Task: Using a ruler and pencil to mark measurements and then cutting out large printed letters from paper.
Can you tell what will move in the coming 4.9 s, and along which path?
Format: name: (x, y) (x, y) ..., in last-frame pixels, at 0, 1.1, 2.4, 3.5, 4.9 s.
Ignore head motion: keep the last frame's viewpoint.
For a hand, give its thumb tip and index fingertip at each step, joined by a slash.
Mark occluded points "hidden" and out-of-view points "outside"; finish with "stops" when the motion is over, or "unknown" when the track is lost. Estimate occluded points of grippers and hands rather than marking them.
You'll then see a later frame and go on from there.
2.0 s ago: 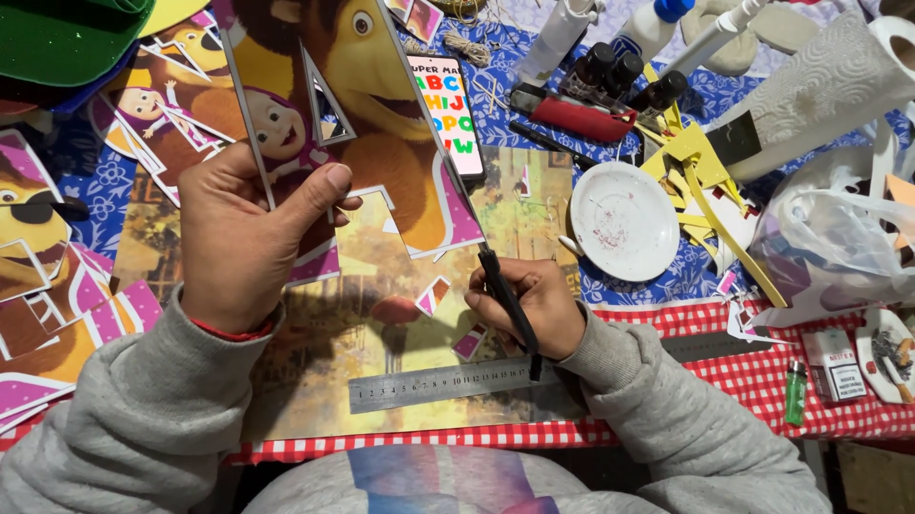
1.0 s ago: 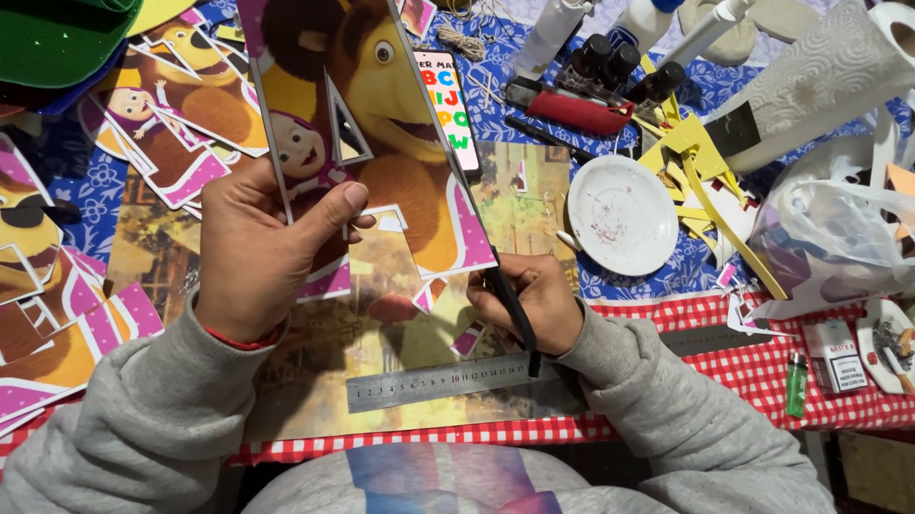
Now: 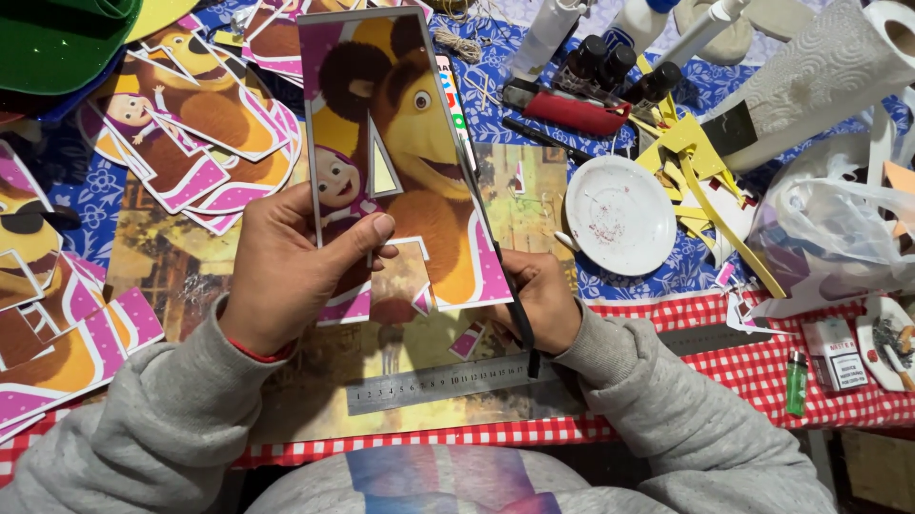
large printed cartoon bear letter A: (402, 166) (441, 221) (404, 191) (457, 271) (458, 273)
black-handled scissors: (503, 278) (515, 269) (485, 295) (470, 304) (469, 304)
left hand: (380, 221)/(381, 206) (415, 260)/(419, 250) (342, 192)/(342, 166) (406, 263)/(410, 248) (406, 268)/(409, 254)
right hand: (471, 300)/(460, 280) (473, 285)/(464, 242) (472, 326)/(454, 301) (476, 358)/(481, 340) (467, 350)/(452, 293)

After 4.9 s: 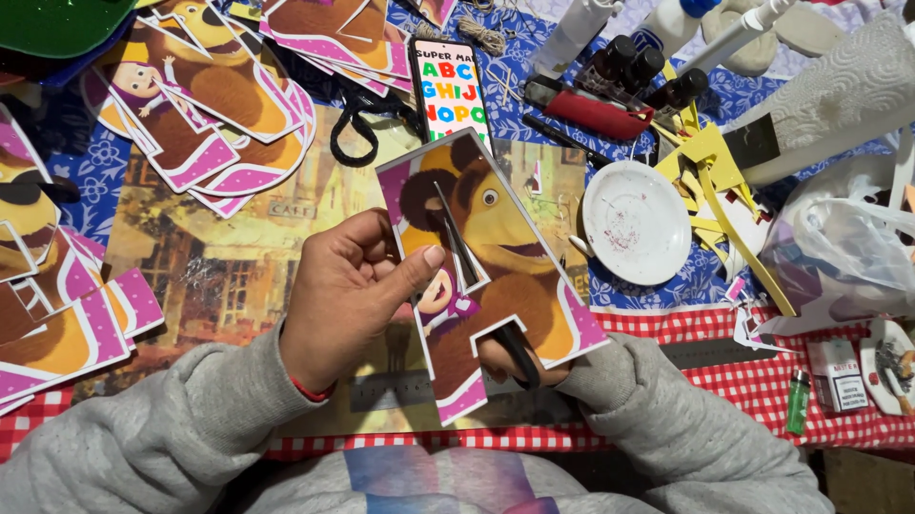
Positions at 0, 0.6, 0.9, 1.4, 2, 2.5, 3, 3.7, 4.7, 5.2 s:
large printed cartoon bear letter A: (480, 267) (463, 235) (438, 194) (444, 178) (443, 130) (461, 217) (457, 246) (475, 267) (475, 267) (480, 274)
left hand: (429, 258)/(431, 244) (411, 229)/(410, 202) (389, 214)/(390, 190) (389, 221)/(398, 220) (374, 212)/(386, 207) (373, 208)/(385, 214) (399, 229)/(376, 257) (417, 248)/(413, 243) (420, 248)/(421, 241) (423, 254)/(426, 231)
right hand: (478, 344)/(466, 285) (456, 356)/(439, 336) (472, 315)/(449, 311) (464, 350)/(450, 334) (476, 325)/(458, 311) (494, 319)/(475, 303) (468, 353)/(469, 294) (475, 364)/(470, 340) (493, 358)/(480, 311) (495, 363)/(479, 305)

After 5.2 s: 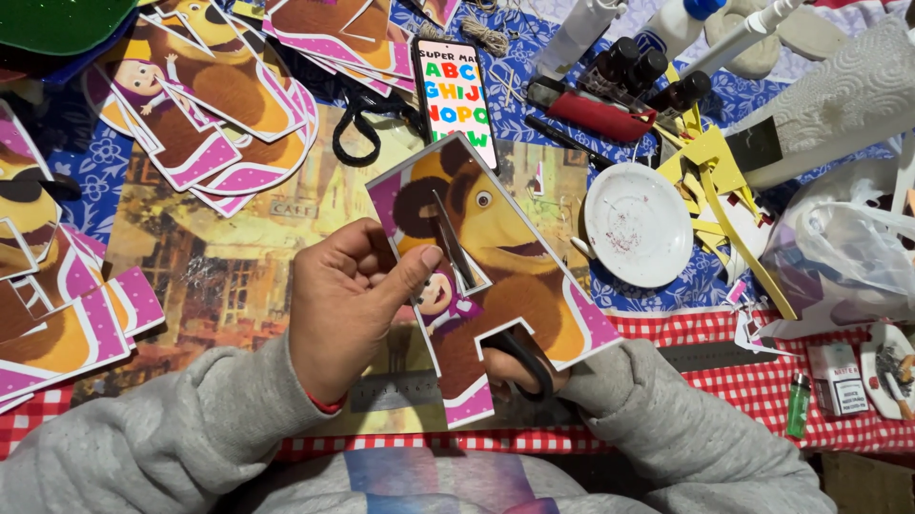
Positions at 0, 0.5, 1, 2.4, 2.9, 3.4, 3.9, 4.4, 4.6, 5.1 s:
left hand: (425, 252)/(428, 228) (427, 255)/(433, 232) (424, 256)/(429, 230) (426, 259)/(428, 236) (426, 261)/(430, 236) (428, 261)/(432, 236) (428, 260)/(431, 239) (428, 260)/(430, 242) (418, 246)/(427, 228) (408, 239)/(420, 233)
right hand: (494, 360)/(479, 303) (480, 357)/(468, 250) (500, 348)/(480, 304) (476, 370)/(455, 338) (471, 377)/(449, 333) (460, 383)/(440, 329) (467, 367)/(454, 357) (468, 365)/(449, 333) (470, 355)/(451, 331) (484, 331)/(461, 286)

